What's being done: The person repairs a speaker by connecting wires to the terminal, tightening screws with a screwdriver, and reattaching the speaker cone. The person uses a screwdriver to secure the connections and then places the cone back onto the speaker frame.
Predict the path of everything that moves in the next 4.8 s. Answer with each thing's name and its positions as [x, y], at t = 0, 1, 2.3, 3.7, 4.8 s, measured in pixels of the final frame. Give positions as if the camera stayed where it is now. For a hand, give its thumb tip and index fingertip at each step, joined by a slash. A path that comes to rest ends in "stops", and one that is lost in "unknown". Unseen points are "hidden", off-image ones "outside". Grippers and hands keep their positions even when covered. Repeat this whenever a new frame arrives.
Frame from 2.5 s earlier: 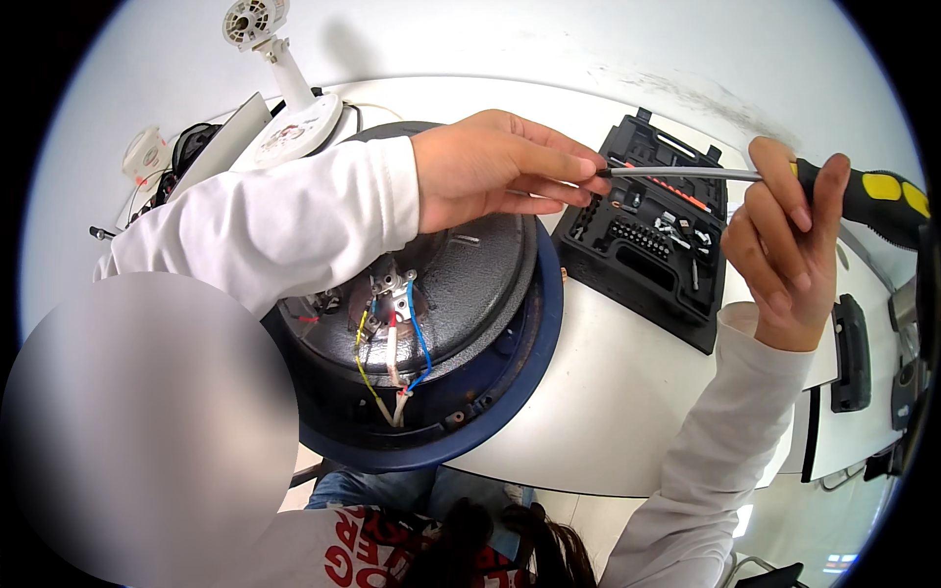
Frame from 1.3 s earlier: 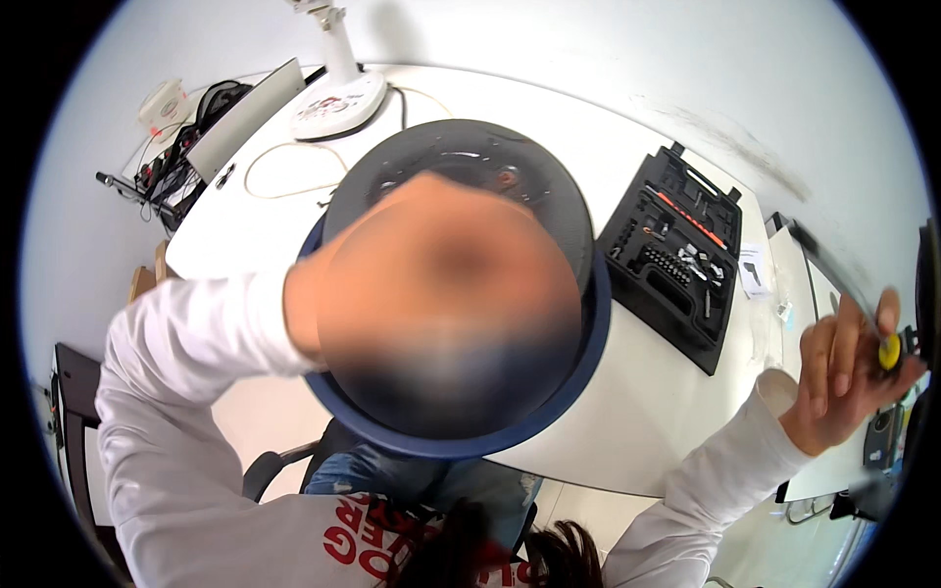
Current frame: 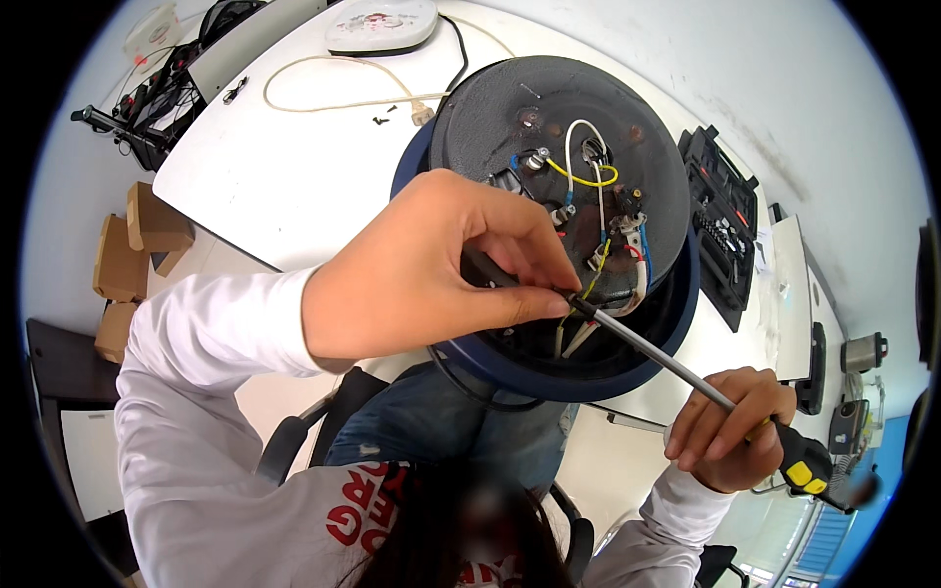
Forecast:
black and yellow screwdriver: [776, 438] [745, 437] [749, 230] [832, 79] [669, 87]
small black screw: [573, 300] [524, 273] [540, 209] hidden hidden
left hand: [546, 315]/[558, 290] [492, 294]/[523, 262] [489, 228]/[498, 209] [817, 139]/[770, 68] [738, 184]/[730, 48]
right hand: [780, 432]/[708, 447] [759, 463]/[723, 401] [769, 173]/[714, 231] [608, 167]/[649, 125] [780, 156]/[780, 50]

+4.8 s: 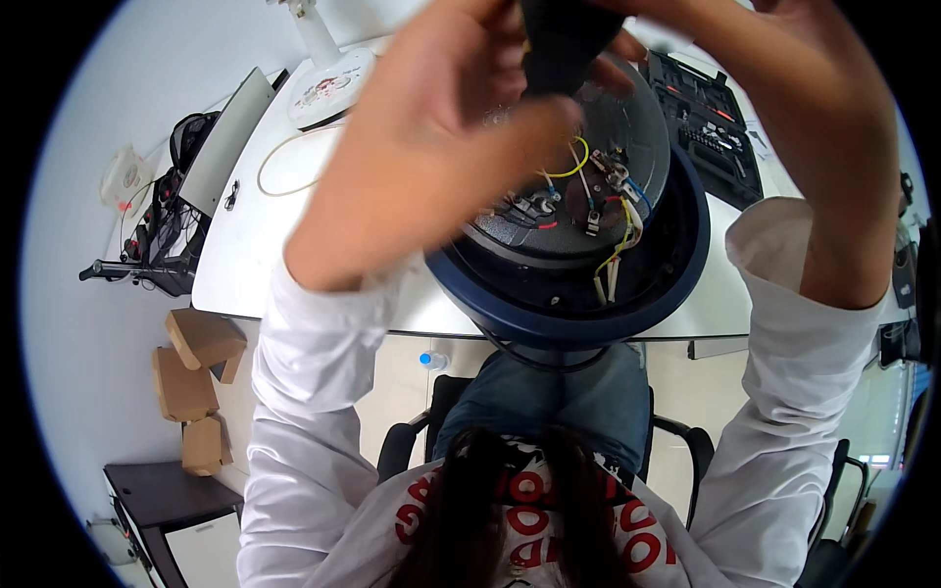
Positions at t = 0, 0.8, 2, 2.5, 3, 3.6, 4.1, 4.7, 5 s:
black and yellow screwdriver: [562, 47] [550, 119] [600, 121] [573, 79] [635, 56] [636, 90] [642, 114] [615, 89] [626, 61]
left hand: [646, 90]/outside [603, 95]/[598, 108] [661, 149]/[647, 111] [680, 113]/[644, 64] [665, 207]/[679, 80] [665, 225]/[656, 99] [673, 222]/[672, 130] [632, 216]/[648, 131] [647, 143]/[629, 98]
right hand: [666, 50]/outside [663, 105]/[638, 3] [599, 171]/[598, 62] [656, 159]/[661, 60] [665, 160]/[675, 46] [679, 332]/[741, 109] unknown

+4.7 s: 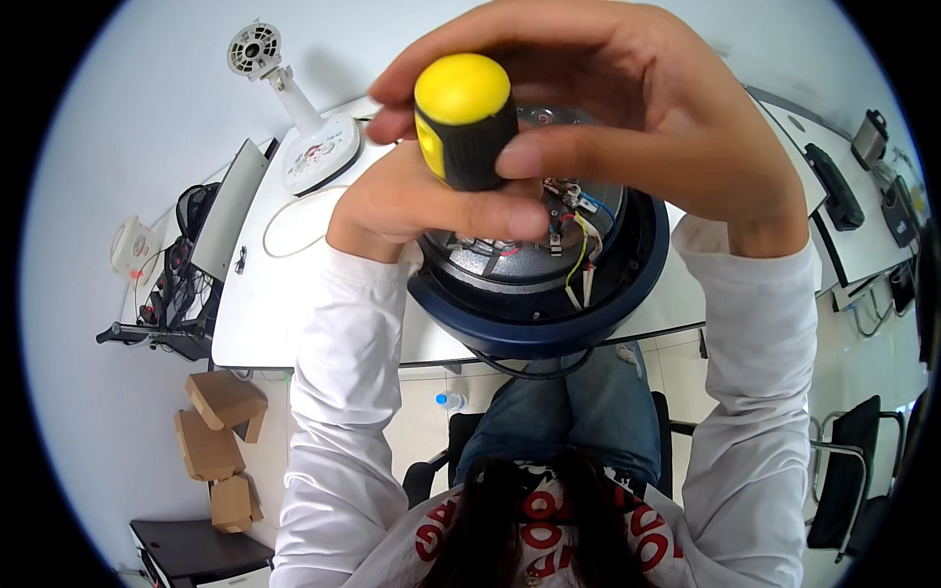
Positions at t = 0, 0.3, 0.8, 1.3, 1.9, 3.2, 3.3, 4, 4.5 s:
black and yellow screwdriver: [468, 141] [497, 110] [468, 103] [468, 109] [478, 103] [466, 157] [464, 161] [465, 173] [479, 184]
left hand: [525, 220]/[542, 153] [551, 162]/[535, 129] [537, 121]/[524, 116] [535, 145]/[538, 124] [544, 125]/[534, 119] [527, 213]/[518, 126] [526, 218]/[518, 131] [551, 235]/[527, 186] [579, 194]/[535, 181]
right hand: [502, 227]/[413, 42] [443, 191]/[457, 41] [511, 76]/[436, 8] [509, 146]/[437, 31] [535, 52]/[439, 8] [444, 131]/[390, 32] [444, 132]/[391, 32] [490, 216]/[422, 138] [469, 227]/[500, 81]

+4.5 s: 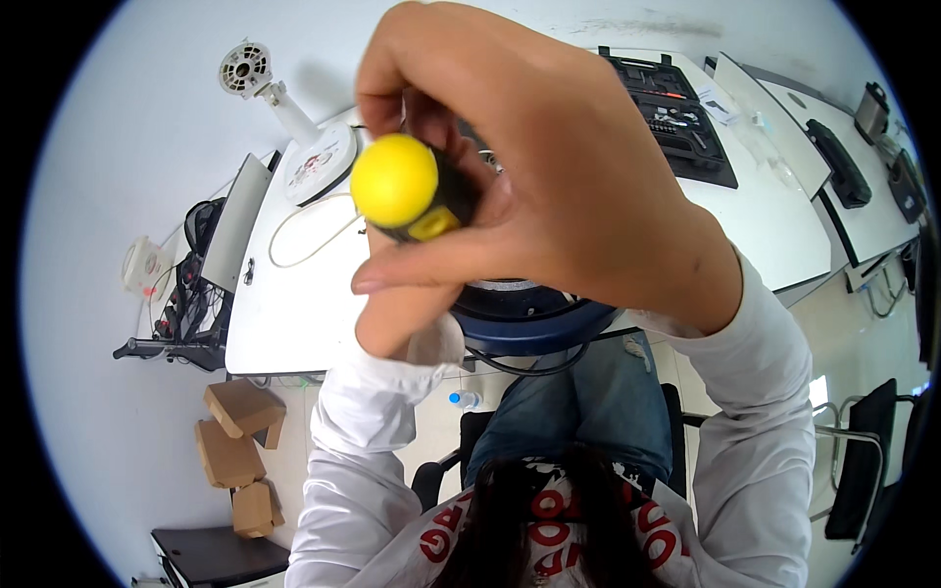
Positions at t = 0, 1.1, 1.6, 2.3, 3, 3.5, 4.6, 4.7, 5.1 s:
black and yellow screwdriver: [421, 194] [440, 164] [361, 352] [337, 229] [340, 234] hidden hidden hidden hidden
round dark metal plate with wires: [493, 165] [493, 165] [493, 165] [493, 165] [493, 165] [450, 196] [407, 175] [389, 174] [399, 155]
left hand: [535, 190]/[491, 182] [516, 159]/[493, 164] [460, 280]/[416, 300] [345, 248]/[325, 243] [340, 251]/[322, 244] [408, 130]/[400, 131] [365, 93]/[394, 98] [355, 90]/[386, 97] [335, 108]/[367, 111]
right hand: [403, 240]/[407, 94] [481, 131]/[443, 36] [525, 98]/[544, 82] [568, 116]/[571, 96] [584, 130]/[581, 103] [590, 137]/[590, 113] [601, 105]/[592, 63] [613, 112]/[590, 61] [652, 159]/[615, 70]

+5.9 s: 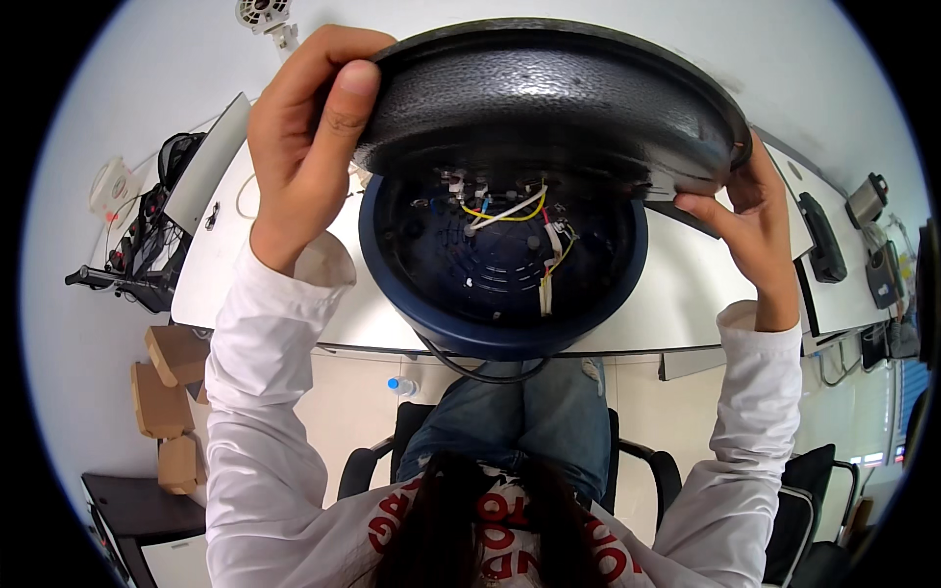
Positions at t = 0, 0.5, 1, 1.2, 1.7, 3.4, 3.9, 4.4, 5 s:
round dark metal plate with wires: [547, 115] [508, 181] [476, 158] [461, 145] [437, 152] hidden hidden [549, 209] [548, 213]
left hand: [366, 72]/[391, 60] [400, 276]/[336, 167] [408, 220]/[341, 162] [392, 209]/[324, 159] [303, 204]/[281, 135] unknown
right hand: [677, 206]/[693, 128] [661, 215]/[670, 151] [643, 182]/[649, 136] [594, 213]/[592, 201] [533, 214]/[532, 211] [540, 252]/[533, 212] [554, 283]/[540, 257] [532, 305]/[532, 275] [632, 276]/[625, 261]

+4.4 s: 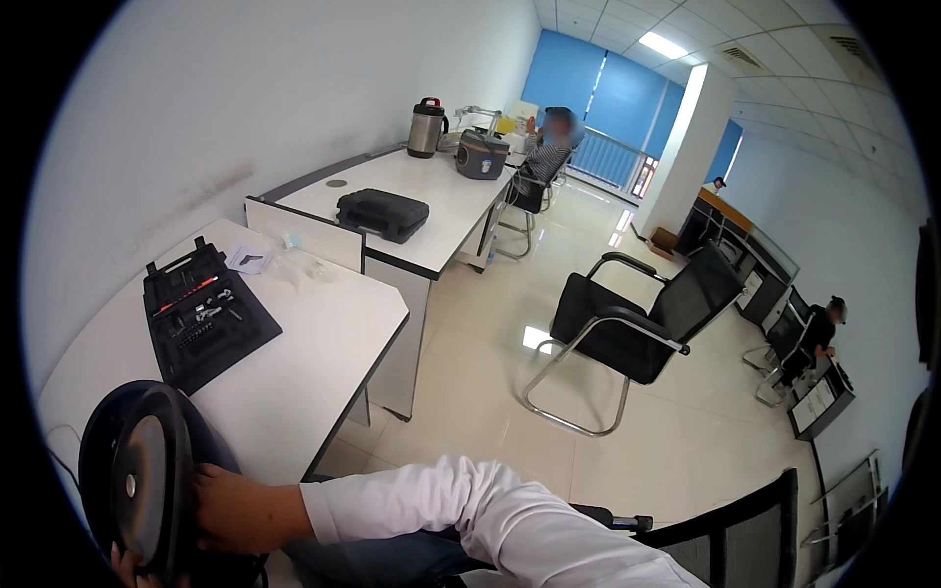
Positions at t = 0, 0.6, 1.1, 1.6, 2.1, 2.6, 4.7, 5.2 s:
left hand: [163, 578]/[152, 575] [176, 575]/[155, 576] [172, 582]/[162, 579] outside/[170, 580] outside/[179, 587] outside/[178, 587] unknown
right hand: [210, 545]/[196, 523] [218, 472]/[212, 461] [162, 371]/[191, 428] [184, 420]/[195, 418] [184, 420]/[192, 414] [184, 420]/[194, 415] [188, 423]/[198, 414] [182, 442]/[196, 429]

